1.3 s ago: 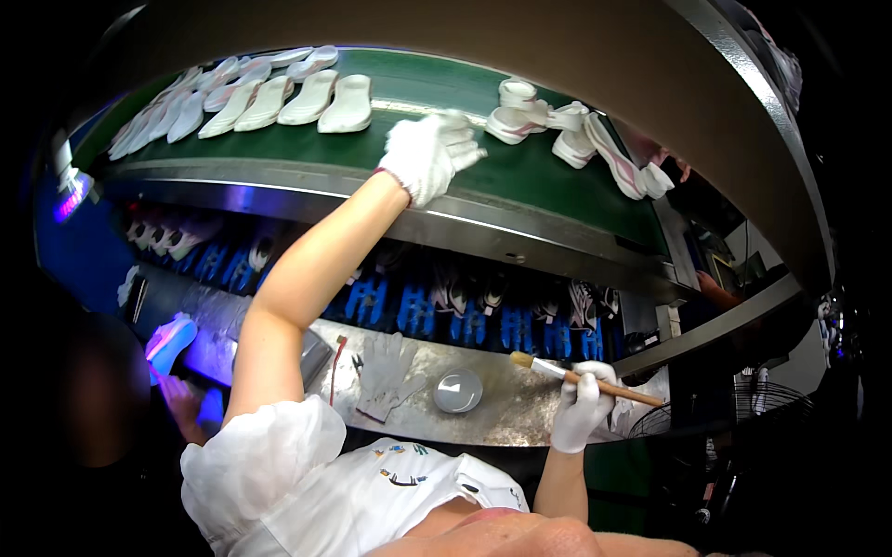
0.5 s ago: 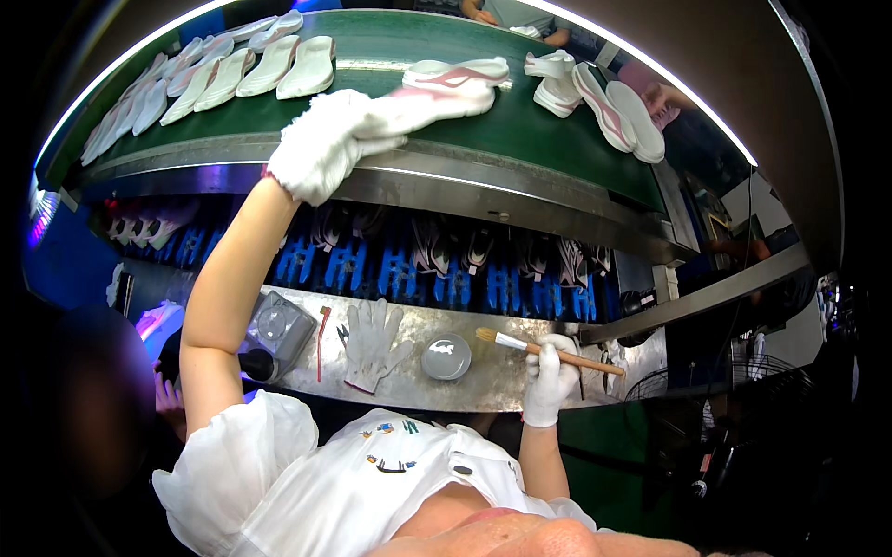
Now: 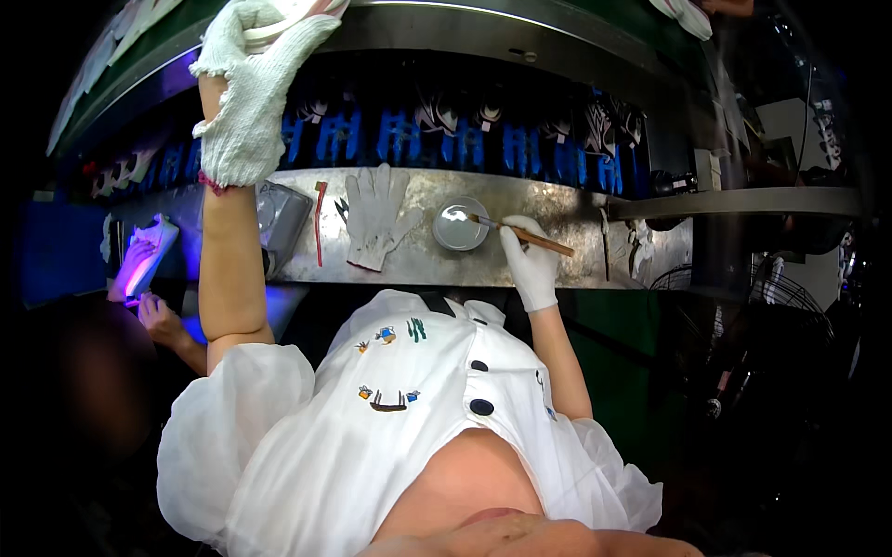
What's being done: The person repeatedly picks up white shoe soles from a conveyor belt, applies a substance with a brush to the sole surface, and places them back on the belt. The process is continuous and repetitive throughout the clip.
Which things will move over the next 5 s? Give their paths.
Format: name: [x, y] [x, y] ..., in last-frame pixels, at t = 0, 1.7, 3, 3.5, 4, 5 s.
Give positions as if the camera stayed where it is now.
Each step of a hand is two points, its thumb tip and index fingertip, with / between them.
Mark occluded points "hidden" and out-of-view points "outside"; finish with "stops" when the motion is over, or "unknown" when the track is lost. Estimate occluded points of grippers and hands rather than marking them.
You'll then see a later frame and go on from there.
wooden-handled brush: [516, 233] [586, 209] [608, 239] [590, 238] [608, 234] [613, 175]
white and pink shoe sole: [286, 19] [415, 147] hidden hidden hidden hidden
white and pink shoe sole: hidden hidden outside outside [315, 18] [443, 137]
left hand: [311, 31]/[292, 3] [431, 244]/[437, 158] unknown
right hand: [507, 230]/[509, 223] [556, 189]/[558, 174] [597, 234]/[599, 217] [577, 232]/[578, 219] [602, 226]/[599, 210] [563, 153]/[573, 139]

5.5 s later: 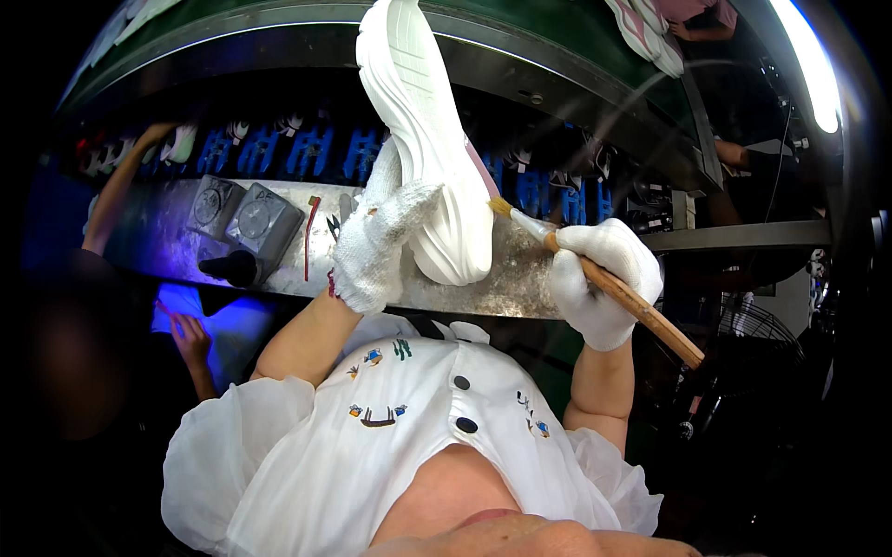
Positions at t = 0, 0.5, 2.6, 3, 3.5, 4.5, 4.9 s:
wooden-handled brush: [595, 274] [601, 247] [578, 287] [551, 271] [557, 279] [605, 230] [624, 195]
white and pink shoe sole: [429, 142] [450, 160] hidden hidden hidden hidden hidden
white and pink shoe sole: hidden hidden outside outside outside [470, 186] [465, 206]
left hand: [433, 183]/[422, 131] [453, 220]/[449, 159] outside outside outside [457, 231]/[453, 170] [458, 274]/[450, 194]
right hand: [553, 247]/[561, 240] [579, 224]/[588, 204] [569, 282]/[571, 272] [535, 262]/[539, 252] [543, 272]/[546, 261] [588, 217]/[593, 202] [598, 176]/[600, 167]

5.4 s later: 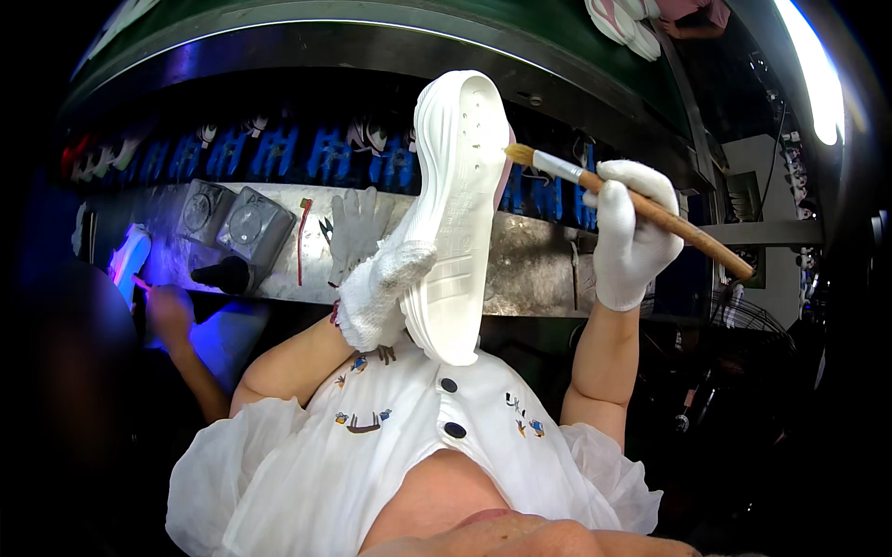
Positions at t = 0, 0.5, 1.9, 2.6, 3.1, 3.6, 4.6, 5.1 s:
wooden-handled brush: [627, 201] [626, 260] [556, 274] [488, 265] [556, 257] [599, 244] [616, 310] [607, 264]
white and pink shoe sole: [459, 216] [361, 107] outside stops
white and pink shoe sole: outside outside outside outside [420, 85] [441, 165] [369, 150] [349, 57]
left hand: [423, 250]/[446, 209] [283, 82]/[413, 72] outside outside [410, 116]/[405, 75] [462, 274]/[438, 155] [332, 192]/[398, 139] [253, 83]/[401, 73]
right hand: [602, 178]/[606, 166] [620, 254]/[622, 237] [544, 266]/[545, 259] [474, 262]/[476, 253] [548, 251]/[547, 242] [586, 234]/[586, 216] [609, 294]/[617, 271] [610, 266]/[608, 244]

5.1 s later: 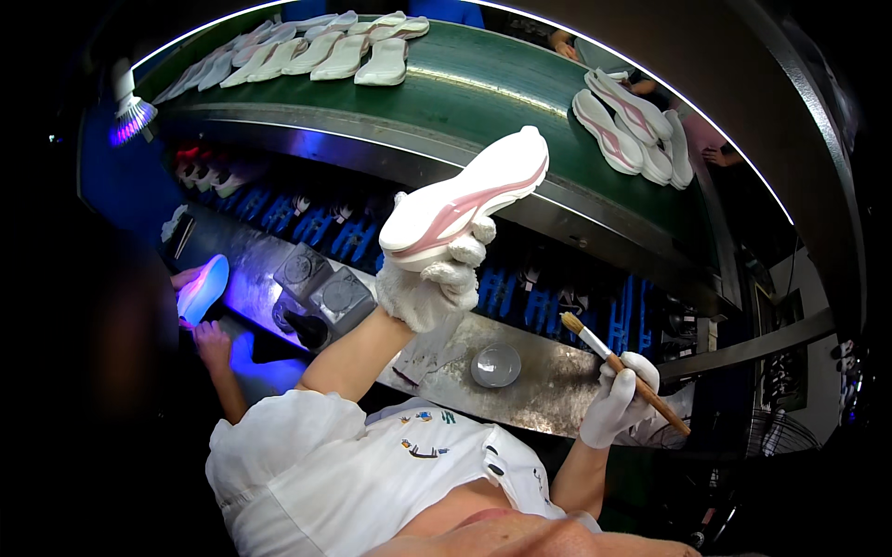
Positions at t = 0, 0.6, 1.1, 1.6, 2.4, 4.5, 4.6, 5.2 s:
wooden-handled brush: [624, 372] [608, 380] [603, 379] [595, 374] [613, 386] [619, 365] [621, 367] [608, 383]
white and pink shoe sole: [464, 198] [457, 32] stops
white and pink shoe sole: [608, 132] [608, 132] [591, 134] [513, 125] [493, 137] [411, 70] stops
white and pink shoe sole: hidden hidden hidden hidden [597, 101] [597, 101] [597, 101] [559, 115]
left hand: [399, 193]/[494, 215] [534, 92]/[527, 77] [567, 168]/[566, 146] [570, 184]/[561, 153] [452, 128]/[515, 130] [499, 104]/[520, 112] [534, 106]/[544, 117] [517, 125]/[531, 109]
right hand: [626, 373]/[627, 356] [604, 373]/[605, 363] [603, 373]/[601, 365] [592, 367]/[593, 358] [612, 379]/[611, 369] [617, 359]/[616, 348] [616, 361]/[615, 351] [606, 376]/[602, 370]

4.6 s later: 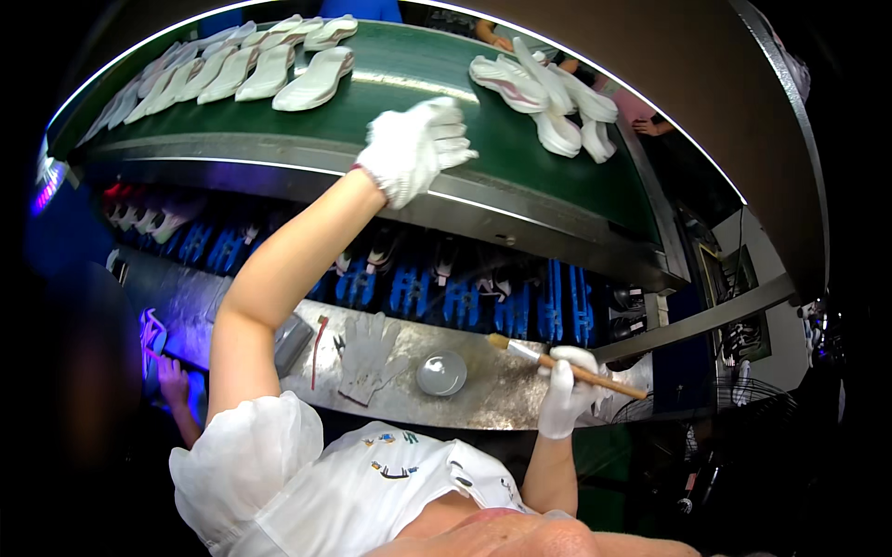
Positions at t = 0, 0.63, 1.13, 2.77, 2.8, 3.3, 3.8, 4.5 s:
wooden-handled brush: [567, 368] [557, 381] [537, 375] [573, 295] [576, 291] [560, 312] [568, 321] [519, 363]
white and pink shoe sole: [509, 84] [471, 107] [385, 101] [435, 330] [438, 332] [427, 332] [427, 328] [413, 313]
left hand: [442, 101]/[457, 110] [429, 121]/[444, 102] [482, 138]/[459, 122] [426, 394]/[442, 350] [426, 395]/[441, 352] [399, 365]/[453, 366] [404, 377]/[448, 361] [363, 335]/[437, 335]
right hand: [561, 362]/[559, 351] [554, 374]/[549, 369] [528, 370]/[524, 362] [551, 282]/[549, 274] [555, 277]/[552, 269] [533, 295]/[534, 288] [554, 309]/[555, 296] [488, 360]/[477, 351]

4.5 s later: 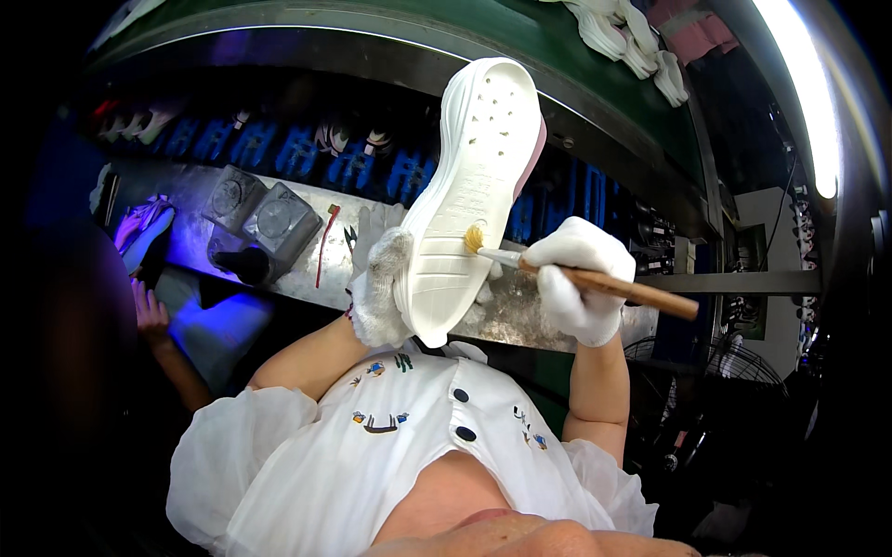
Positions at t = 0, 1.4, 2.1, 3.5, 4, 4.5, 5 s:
wooden-handled brush: [583, 276] [514, 288] [490, 290] [626, 293] [617, 251] [607, 269] [649, 292]
white and pink shoe sole: [470, 198] hidden outside hidden hidden hidden hidden
white and pink shoe sole: hidden hidden outside [487, 150] [497, 193] [475, 178] [445, 155]
left hand: [397, 221]/[476, 231] [415, 31]/outside outside [487, 209]/[481, 162] [493, 279]/[492, 205] [467, 230]/[481, 195] [376, 156]/[486, 166]
right hand: [546, 267]/[537, 255] [505, 285]/[507, 278] [484, 291]/[488, 283] [632, 287]/[626, 269] [598, 236]/[602, 223] [572, 246]/[581, 239] [664, 304]/[664, 273]

